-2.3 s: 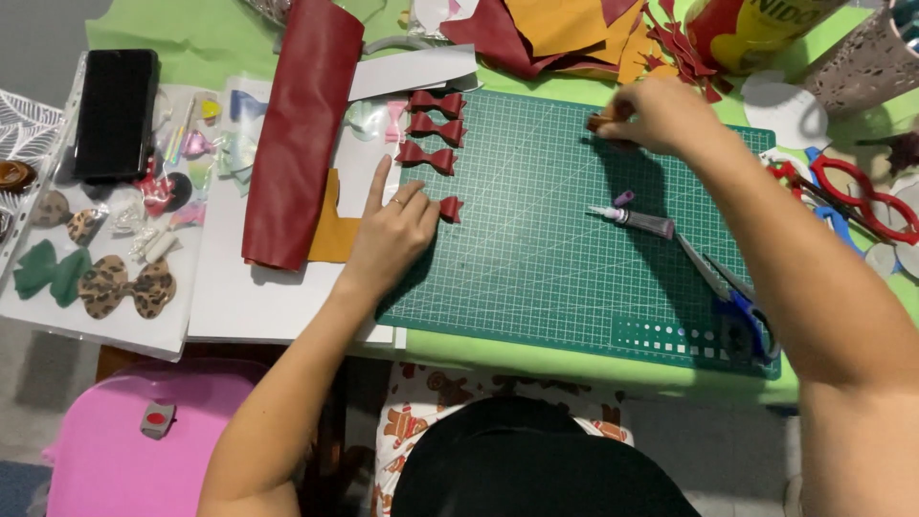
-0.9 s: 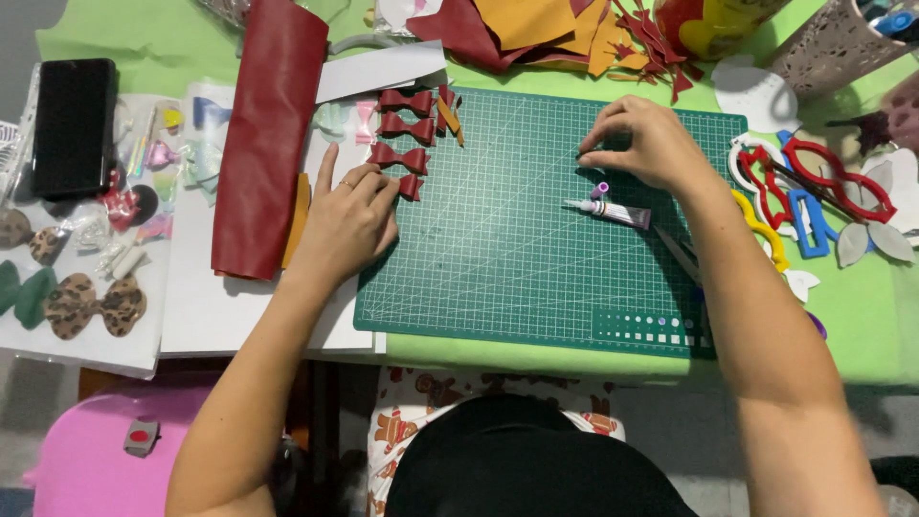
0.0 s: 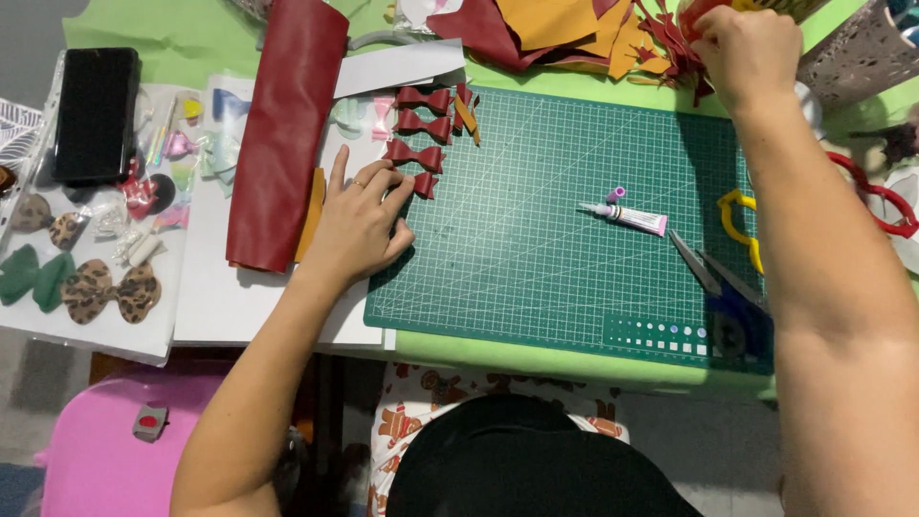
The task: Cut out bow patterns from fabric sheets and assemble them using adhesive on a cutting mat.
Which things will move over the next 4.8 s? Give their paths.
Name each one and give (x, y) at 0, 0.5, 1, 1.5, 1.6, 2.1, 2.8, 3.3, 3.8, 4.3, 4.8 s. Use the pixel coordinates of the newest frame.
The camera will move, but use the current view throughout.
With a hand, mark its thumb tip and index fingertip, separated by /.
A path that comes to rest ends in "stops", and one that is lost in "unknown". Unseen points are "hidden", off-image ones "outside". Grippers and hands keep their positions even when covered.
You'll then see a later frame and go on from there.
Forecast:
small glue tube: (629, 217) (629, 217) (644, 218) (722, 245) (718, 243) (702, 233) (675, 237) (670, 245) (651, 265) (655, 271) (737, 141)
purple glue cap: (616, 194) (616, 194) (616, 194) (616, 194) (616, 194) (635, 212) (630, 229) (639, 238) (631, 259) (634, 268) (707, 136)
left hand: (401, 218)/(410, 184) (405, 222)/(411, 189) (413, 225)/(411, 182) (596, 225)/(588, 187) (616, 217)/(608, 178) (633, 226)/(639, 209) (630, 234)/(629, 218) (621, 228)/(624, 225) (623, 251)/(618, 242) (619, 257)/(619, 246) (582, 157)/(576, 143)
right hand: (697, 34)/(700, 28) (679, 189)/(688, 157) (639, 228)/(642, 208) (717, 260)/(720, 234) (713, 258)/(717, 234) (709, 243)/(718, 221) (670, 243)/(675, 221) (653, 248)/(656, 247) (649, 271)/(627, 273) (643, 278)/(624, 273) (722, 154)/(718, 133)

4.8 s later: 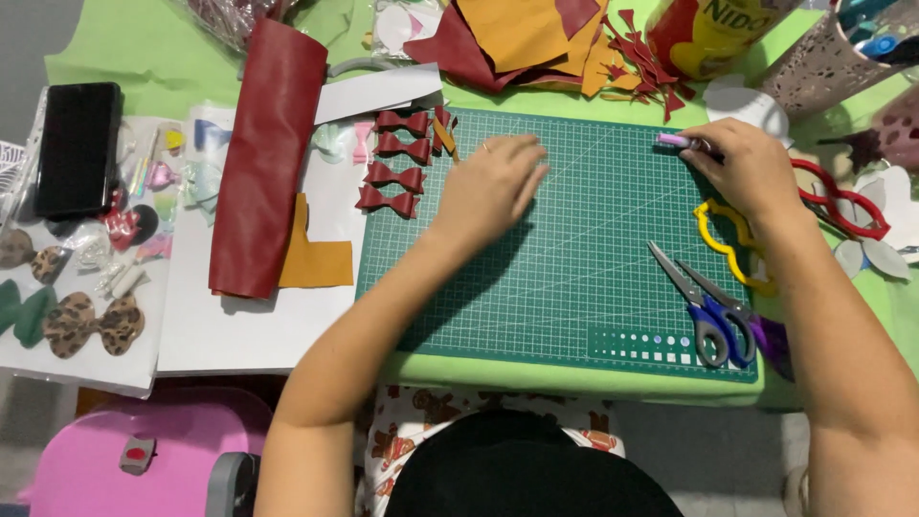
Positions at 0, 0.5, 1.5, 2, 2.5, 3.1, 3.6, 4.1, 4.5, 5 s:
small glue tube: (695, 144) (714, 149) stops
purple glue cap: (668, 139) (698, 183) stops
mustard fabric sheet with traced bow patterns: (515, 29) (528, 25) (545, 243) (543, 278) (521, 284) (535, 278) (540, 268) stops
blue and gray scissors: (698, 302) (698, 302) (698, 302) (698, 302) (698, 302) (703, 332) (628, 401) (601, 359) stops
left hand: (547, 164)/(543, 151) outside (491, 207)/(516, 215) (577, 320)/(566, 320) (560, 310)/(562, 340) (570, 304)/(560, 277) (578, 295)/(562, 257) (584, 294)/(579, 323) stops
right hand: (685, 156)/(681, 136) (696, 309)/(695, 286) (599, 255)/(611, 206) (591, 275)/(599, 225) (733, 349)/(735, 326) (711, 363)/(723, 318) (590, 424)/(592, 415) (558, 385)/(566, 364) stops

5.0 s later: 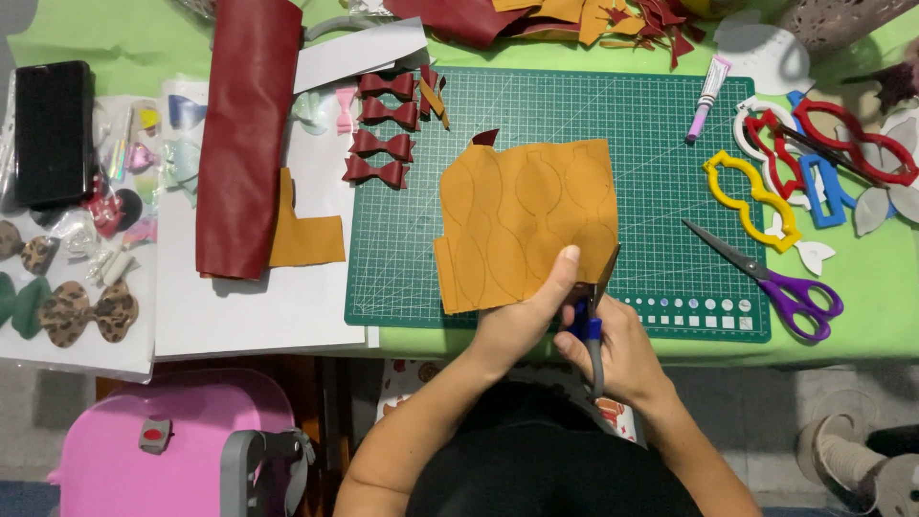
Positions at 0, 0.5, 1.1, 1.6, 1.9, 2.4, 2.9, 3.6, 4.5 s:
mustard fabric sheet with traced bow patterns: (526, 223) (527, 223) (531, 214) (513, 239) (513, 234) (515, 234) (510, 243) (520, 251) (523, 237)
blue and gray scissors: (592, 313) (593, 314) (599, 313) (598, 302) (597, 300) (596, 301) (591, 297) (609, 296) (613, 297)
left hand: (582, 254)/(573, 290) (579, 255)/(573, 294) (577, 250)/(571, 279) (598, 266)/(591, 283) (586, 261)/(579, 274) (575, 262)/(570, 263) (582, 271)/(575, 263) (590, 277)/(583, 254) (591, 266)/(577, 328)
right hand: (556, 342)/(570, 328) (552, 338)/(569, 330) (554, 340)/(567, 332) (554, 336)/(556, 342) (553, 343)/(558, 336) (555, 342)/(562, 331) (555, 326)/(558, 349) (562, 311)/(565, 351) (558, 336)/(563, 349)

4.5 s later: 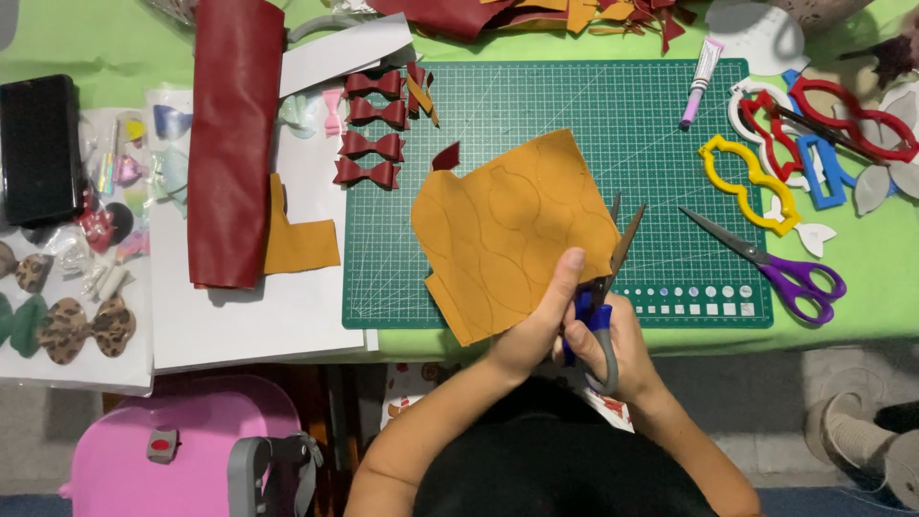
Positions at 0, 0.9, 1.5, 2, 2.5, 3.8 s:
mustard fabric sheet with traced bow patterns: (513, 233) (504, 239) (507, 236) (512, 231) (519, 223) (525, 211)
left hand: (582, 260)/(571, 322) (586, 257)/(576, 320) (583, 263)/(573, 318) (584, 259)/(583, 320) (597, 248)/(587, 306) (582, 265)/(560, 273)
right hand: (550, 332)/(557, 345) (555, 335)/(563, 345) (555, 334)/(554, 334) (559, 339)/(565, 343) (564, 340)/(570, 335) (573, 354)/(583, 345)

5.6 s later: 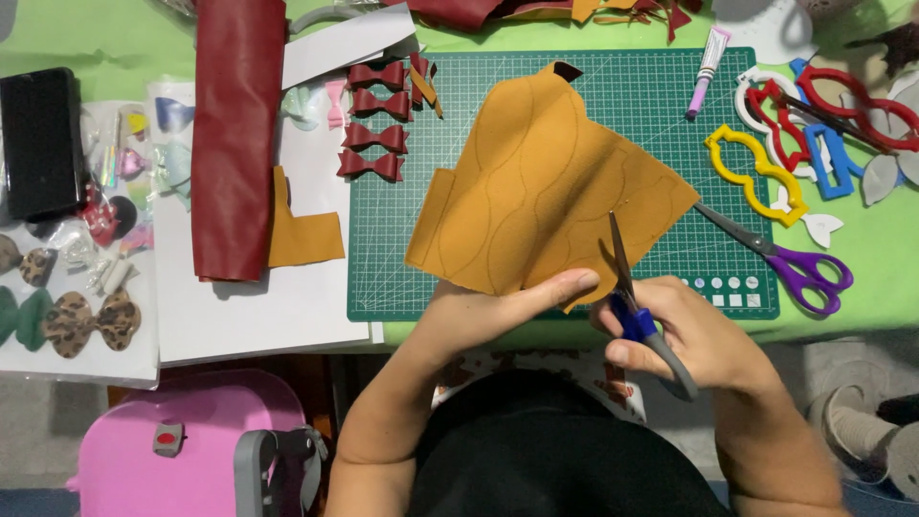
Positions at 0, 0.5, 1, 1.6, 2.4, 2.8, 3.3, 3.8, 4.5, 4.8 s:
mustard fabric sheet with traced bow patterns: (546, 194) (542, 195) (548, 202) (535, 224) (538, 224) (535, 222) (558, 272) (566, 300) (538, 294) (543, 293)
blue and gray scissors: (629, 302) (632, 304) (637, 298) (618, 301) (617, 302) (618, 300) (627, 329) (624, 244) (618, 251) (618, 250)
left hand: (581, 279)/(557, 217) (564, 269)/(556, 212) (582, 265)/(546, 208) (570, 266)/(534, 208) (599, 271)/(554, 204) (539, 267)/(494, 201) (591, 233)/(579, 201) (578, 229)/(563, 244) (570, 227)/(564, 225) (572, 226)/(566, 228)
right hand: (599, 352)/(614, 339) (604, 349)/(630, 340) (599, 337)/(618, 333) (566, 319)/(574, 304) (566, 303)/(581, 303) (558, 298)/(574, 302) (566, 341)/(587, 363) (574, 335)/(586, 331) (585, 338)/(593, 318) (585, 341)/(590, 320)

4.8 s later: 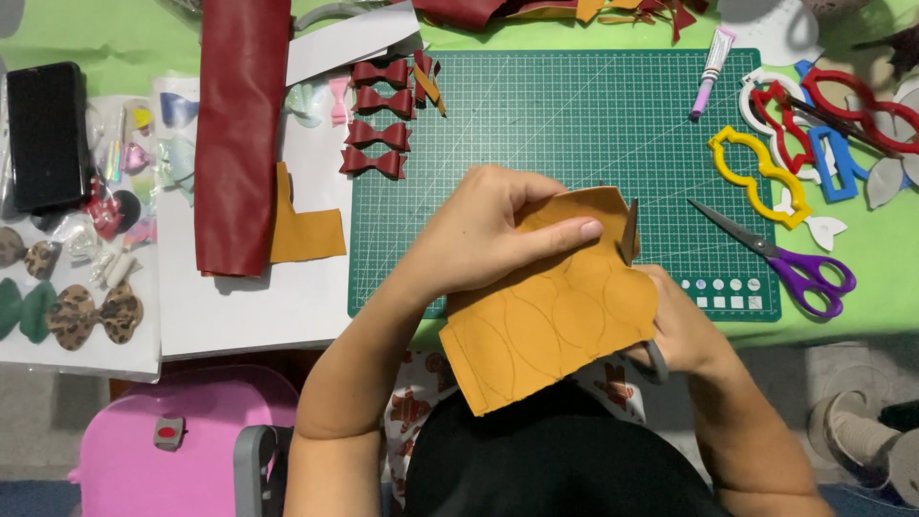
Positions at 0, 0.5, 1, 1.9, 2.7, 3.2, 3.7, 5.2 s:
mustard fabric sheet with traced bow patterns: (553, 297) (568, 299) (572, 294) (571, 299) (555, 305) (545, 309) (532, 310) (510, 309)
blue and gray scissors: (627, 254) (627, 242) (627, 237) (629, 246) (630, 265) (632, 276) (635, 288) (635, 289)
left hand: (584, 231)/(578, 232) (583, 222)/(578, 233) (584, 217)/(571, 239) (584, 215)/(570, 249) (590, 226)/(578, 249) (584, 234)/(575, 252) (589, 250)/(575, 262) (595, 259)/(573, 262)
right hand: (593, 346)/(599, 324) (580, 322)/(594, 313) (599, 333)/(608, 329) (610, 336)/(620, 335) (598, 315)/(613, 321) (590, 311)/(592, 319) (603, 336)/(622, 332) (608, 337)/(629, 330)

